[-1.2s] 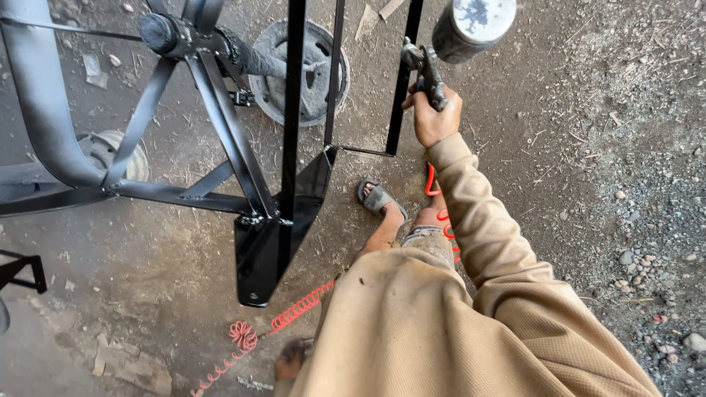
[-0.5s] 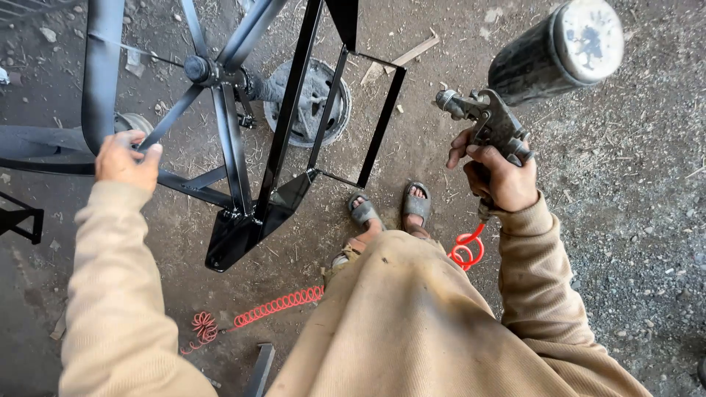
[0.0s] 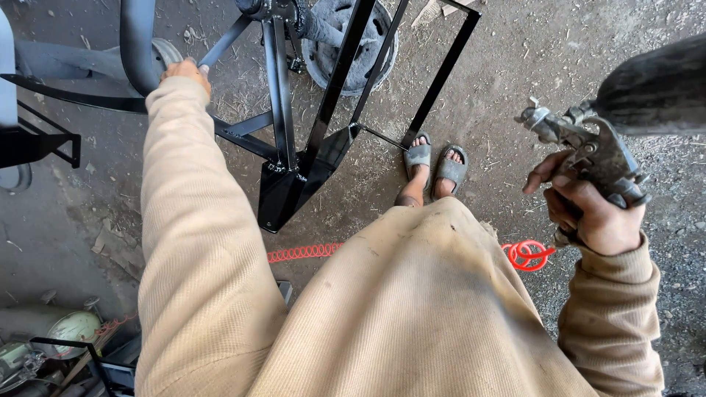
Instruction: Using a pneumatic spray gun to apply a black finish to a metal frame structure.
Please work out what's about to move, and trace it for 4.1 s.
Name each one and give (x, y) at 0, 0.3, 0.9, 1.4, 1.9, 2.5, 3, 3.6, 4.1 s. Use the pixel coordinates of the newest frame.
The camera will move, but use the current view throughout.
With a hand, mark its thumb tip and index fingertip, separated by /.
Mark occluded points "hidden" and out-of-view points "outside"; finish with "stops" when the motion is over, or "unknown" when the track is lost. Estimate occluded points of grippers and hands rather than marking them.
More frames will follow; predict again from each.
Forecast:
pneumatic spray gun with metal paint cup: (601, 138) (592, 148) (537, 110) (379, 27) (428, 2) outside outside outside outside
black metal frame structure: (274, 24) (273, 29) (266, 16) (255, 7) (261, 8) stops
left hand: (206, 66)/(194, 74) (213, 82)/(203, 81) (277, 127)/(270, 118) (337, 99)/(329, 99) (354, 75)/(349, 81) (367, 55)/(358, 59) (371, 56)/(356, 58) (367, 53)/(359, 62) (372, 43)/(359, 48)
right hand: (561, 180)/(549, 179) (552, 190)/(542, 193) (478, 188)/(464, 188) (380, 100)/(377, 108) (417, 77)/(411, 84) (437, 45)/(429, 48) outside (445, 41)/(433, 32) (451, 48)/(443, 51)

